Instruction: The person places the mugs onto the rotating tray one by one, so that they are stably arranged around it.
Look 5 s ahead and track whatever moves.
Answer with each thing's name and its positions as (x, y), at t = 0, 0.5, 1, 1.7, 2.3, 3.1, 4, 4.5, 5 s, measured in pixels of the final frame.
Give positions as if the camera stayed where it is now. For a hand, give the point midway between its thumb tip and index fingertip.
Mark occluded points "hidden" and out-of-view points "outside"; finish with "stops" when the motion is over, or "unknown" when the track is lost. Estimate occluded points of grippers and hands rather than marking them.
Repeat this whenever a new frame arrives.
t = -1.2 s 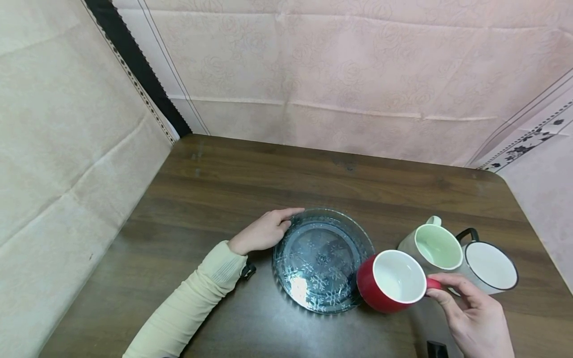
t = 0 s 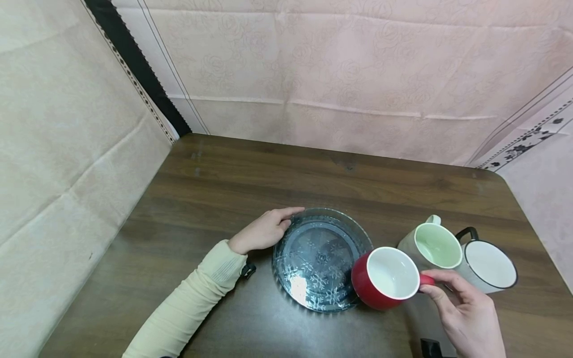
red mug with white interior: (385, 278) (384, 278) (382, 277) (379, 277) (377, 277) (373, 276) stops
right hand: (418, 282) (417, 281) (414, 281) (412, 280) (410, 279) (405, 277) stops

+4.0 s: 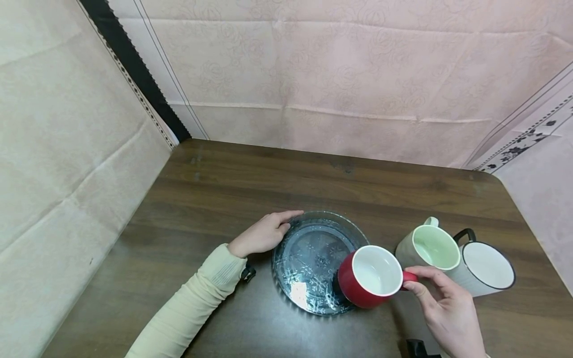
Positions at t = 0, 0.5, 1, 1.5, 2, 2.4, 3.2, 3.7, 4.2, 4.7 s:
red mug with white interior: (371, 276) (370, 277) (369, 276) (368, 276) (366, 277) (362, 277) (358, 278) (350, 275) (346, 279) (340, 284)
right hand: (401, 280) (401, 280) (400, 278) (400, 279) (397, 278) (394, 279) (389, 277) (381, 279) (376, 281) (369, 281)

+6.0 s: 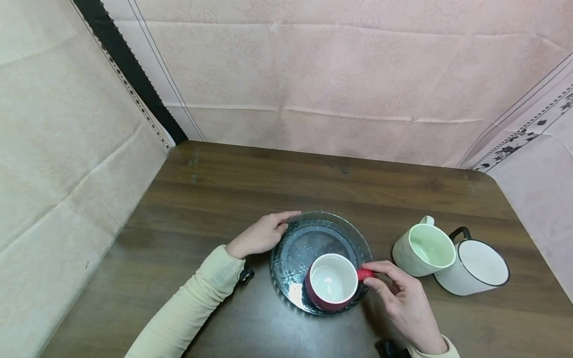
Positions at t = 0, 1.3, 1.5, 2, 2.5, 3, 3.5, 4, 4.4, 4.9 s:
right hand: (361, 275) (369, 271) (387, 272) (452, 259) (493, 240) (490, 223) (469, 223) (460, 228) (460, 228) (468, 229)

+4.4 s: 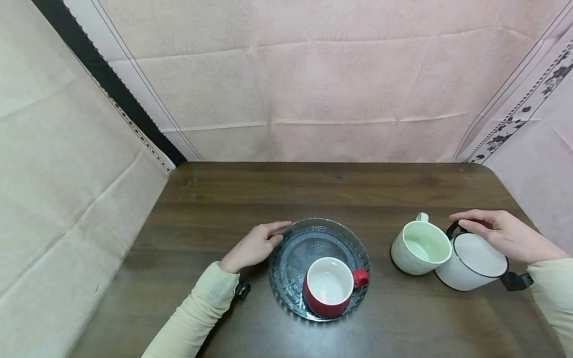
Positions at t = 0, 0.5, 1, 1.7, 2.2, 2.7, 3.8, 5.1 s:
red mug with white interior: (329, 287) (329, 287) (333, 286) (335, 285) (338, 283) (338, 281) (341, 279) (343, 275)
right hand: (454, 221) (462, 222) (470, 225) (476, 231) (478, 233) (484, 236) (490, 244) (495, 252)

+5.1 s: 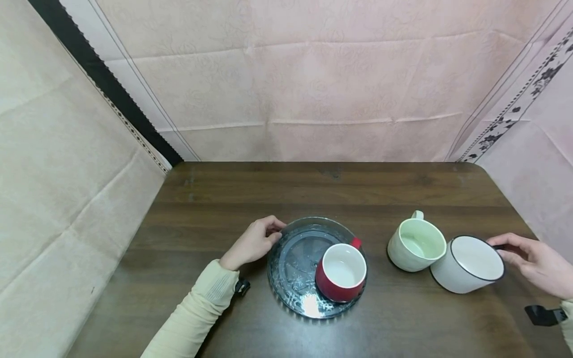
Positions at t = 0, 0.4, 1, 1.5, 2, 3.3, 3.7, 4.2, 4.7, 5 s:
red mug with white interior: (341, 272) (341, 272) (342, 269) (343, 267) (343, 265) (344, 260) (343, 258) (343, 255) stops
right hand: (488, 248) (491, 251) (493, 256) (497, 259) (499, 265) stops

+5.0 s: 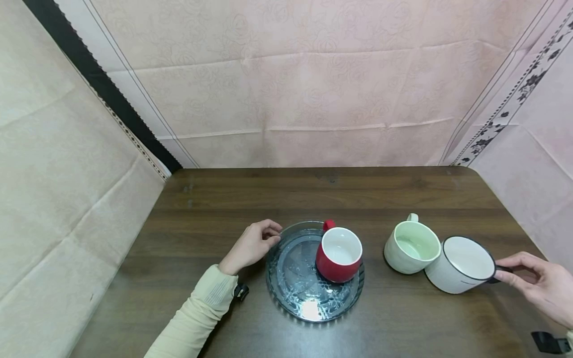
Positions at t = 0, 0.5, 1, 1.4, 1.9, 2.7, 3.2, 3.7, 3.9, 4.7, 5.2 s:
red mug with white interior: (338, 255) (338, 252) (337, 250) (335, 248) (332, 245) (329, 244) stops
white mug with black rim and handle: (460, 265) (460, 265) (460, 265) (460, 265) (460, 265) (460, 266) (460, 265) (460, 265) (461, 265) (467, 270) (469, 275)
right hand: (492, 269) (492, 269) (492, 274) (492, 275) (492, 274) (493, 275) (493, 274) (493, 272) (495, 271) (503, 273) (504, 274)

